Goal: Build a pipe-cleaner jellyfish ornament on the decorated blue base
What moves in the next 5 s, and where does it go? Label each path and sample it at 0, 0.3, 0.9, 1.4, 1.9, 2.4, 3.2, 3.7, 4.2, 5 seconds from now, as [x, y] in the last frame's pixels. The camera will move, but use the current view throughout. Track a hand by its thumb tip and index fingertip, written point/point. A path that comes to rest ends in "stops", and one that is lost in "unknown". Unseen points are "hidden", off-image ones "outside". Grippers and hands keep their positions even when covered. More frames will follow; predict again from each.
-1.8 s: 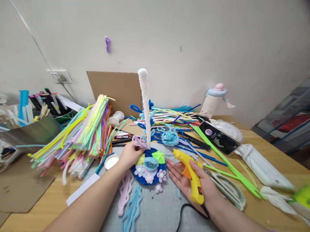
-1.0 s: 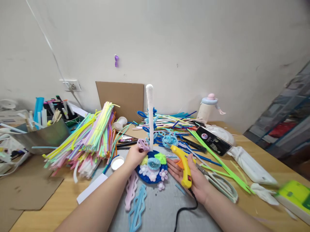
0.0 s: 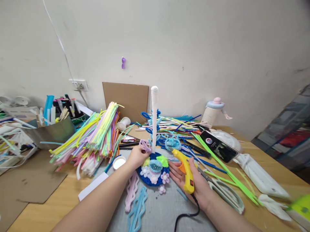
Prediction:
yellow hot glue gun: [186, 168] [187, 168] [187, 168] [187, 168] [187, 168] [186, 168] [193, 168] [197, 173] [196, 176] [199, 172]
light blue wavy pipe-cleaner piece: [138, 208] [138, 208] [138, 208] [138, 208] [138, 208] [138, 208] [138, 208] [138, 208] [138, 208] [136, 215]
left hand: [150, 152]/[152, 152] [150, 152]/[151, 150] [151, 152]/[151, 150] [151, 152]/[151, 150] [151, 152]/[152, 151] [151, 153]/[152, 151] [134, 189]/[135, 190] unknown
right hand: [188, 158]/[177, 163] [188, 158]/[178, 162] [187, 158]/[179, 163] [187, 158]/[178, 163] [186, 159]/[178, 164] [186, 159]/[178, 163] [194, 160]/[184, 166] [195, 162]/[190, 171] [194, 164]/[188, 174] [195, 160]/[189, 170]

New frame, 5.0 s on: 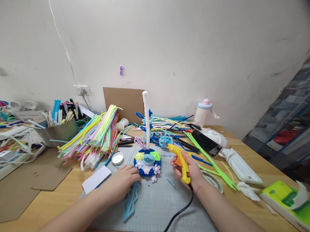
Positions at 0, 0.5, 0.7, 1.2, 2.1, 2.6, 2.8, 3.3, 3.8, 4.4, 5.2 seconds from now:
yellow hot glue gun: [182, 161] [179, 162] [178, 162] [176, 162] [169, 171] [159, 186] [156, 194] [155, 191] [165, 172] [145, 192] [145, 192]
light blue wavy pipe-cleaner piece: [131, 200] [135, 166] [132, 149] [125, 146] [125, 149] [108, 147] [118, 142] [138, 152] [123, 153] [140, 164] [152, 157]
left hand: [133, 182]/[142, 185] [132, 169]/[134, 169] [139, 159]/[137, 161] [133, 153]/[132, 152] [135, 154]/[133, 156] [124, 147]/[124, 148] [127, 149]/[126, 151] [140, 162]/[138, 164] [133, 156]/[133, 158] [142, 169]/[143, 165] [142, 165]/[140, 166]
right hand: [180, 152]/[175, 160] [177, 153]/[171, 161] [177, 154]/[171, 162] [175, 154]/[170, 162] [166, 167]/[160, 178] [158, 184]/[154, 195] [155, 190]/[154, 208] [154, 192]/[159, 207] [165, 179]/[159, 182] [148, 181]/[145, 175] [141, 165]/[140, 167]

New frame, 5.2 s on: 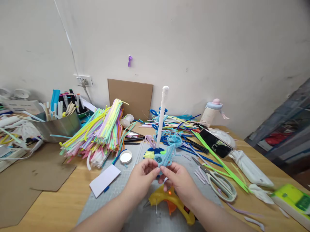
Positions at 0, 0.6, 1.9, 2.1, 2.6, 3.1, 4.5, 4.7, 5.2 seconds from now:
light blue wavy pipe-cleaner piece: [168, 157] [159, 161] [162, 168] [164, 166] [163, 164] stops
left hand: [163, 168]/[158, 168] [161, 167]/[159, 172] [164, 171]/[163, 170] [167, 174]/[164, 173] [167, 176]/[162, 177] [164, 177]/[161, 175] [162, 176]/[160, 177] [162, 176]/[159, 177] [167, 176]/[160, 178]
right hand: [160, 167]/[157, 169] [161, 172]/[163, 176] [161, 174]/[161, 174] [163, 172]/[161, 173] [162, 175]/[159, 173] [161, 176]/[157, 173] [162, 174]/[160, 170] stops

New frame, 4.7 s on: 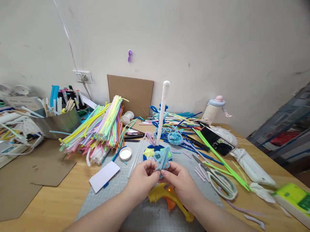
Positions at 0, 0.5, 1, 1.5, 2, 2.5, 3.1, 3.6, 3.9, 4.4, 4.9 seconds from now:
light blue wavy pipe-cleaner piece: [163, 159] [164, 160] [164, 159] [169, 162] [163, 161] [169, 157] [176, 133] [162, 136] [164, 136] [163, 136] [160, 138]
left hand: [162, 173]/[158, 174] [167, 174]/[159, 175] [167, 174]/[161, 175] [167, 173]/[161, 173] [160, 162]/[155, 164] [162, 164]/[158, 163] [162, 166]/[161, 166] [161, 172]/[164, 174] [161, 175]/[166, 176] [167, 189]/[174, 191] [167, 192]/[175, 193]
right hand: [160, 171]/[159, 169] [162, 172]/[158, 168] [162, 170]/[162, 169] [166, 165]/[164, 164] [170, 158]/[170, 161] [172, 157]/[171, 158] [167, 141]/[167, 142] [161, 146]/[160, 146] stops

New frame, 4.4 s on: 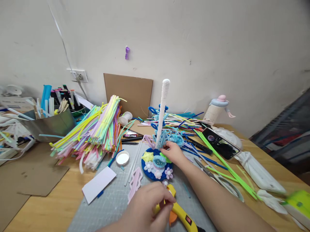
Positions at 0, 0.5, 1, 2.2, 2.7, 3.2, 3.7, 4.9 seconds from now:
yellow hot glue gun: [174, 206] [174, 206] [174, 206] [174, 206] [174, 206] [174, 217] [113, 206] [123, 172]
light blue wavy pipe-cleaner piece: [163, 139] [160, 140] [163, 139] [168, 140] [168, 140] [167, 138] [166, 138] [170, 143]
left hand: [167, 204]/[175, 206] [168, 207]/[176, 209] [168, 207]/[176, 209] [167, 208]/[173, 208] outside outside outside [121, 172]/[134, 176]
right hand: [161, 149]/[161, 150] [161, 149]/[160, 149] [161, 150]/[161, 149] [161, 150]/[160, 149] [161, 150]/[161, 150] [160, 146]/[160, 144] [160, 147]/[160, 147] [162, 153]/[164, 157]

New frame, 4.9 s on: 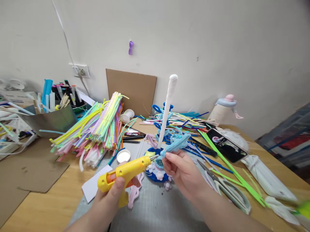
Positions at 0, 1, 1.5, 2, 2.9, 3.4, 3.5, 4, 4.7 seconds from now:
yellow hot glue gun: [124, 174] [125, 175] [125, 175] [124, 175] [123, 174] [110, 163] [106, 163] stops
light blue wavy pipe-cleaner piece: [175, 144] [178, 147] [178, 147] [177, 147] [176, 148] [176, 137] [174, 138] [168, 139] [168, 141]
left hand: [123, 174]/[135, 177] [128, 174]/[133, 193] [127, 174]/[133, 191] [128, 176]/[131, 188] [125, 175]/[133, 184] [111, 158]/[122, 159] [107, 157]/[118, 156] [105, 160]/[115, 155] [107, 158]/[119, 159]
right hand: [166, 154]/[168, 158] [165, 158]/[167, 160] [166, 156]/[169, 161] [165, 157]/[169, 162] [163, 159]/[167, 164] [169, 146]/[169, 145] [168, 147]/[167, 146] [165, 149]/[166, 150] [164, 150]/[162, 148]

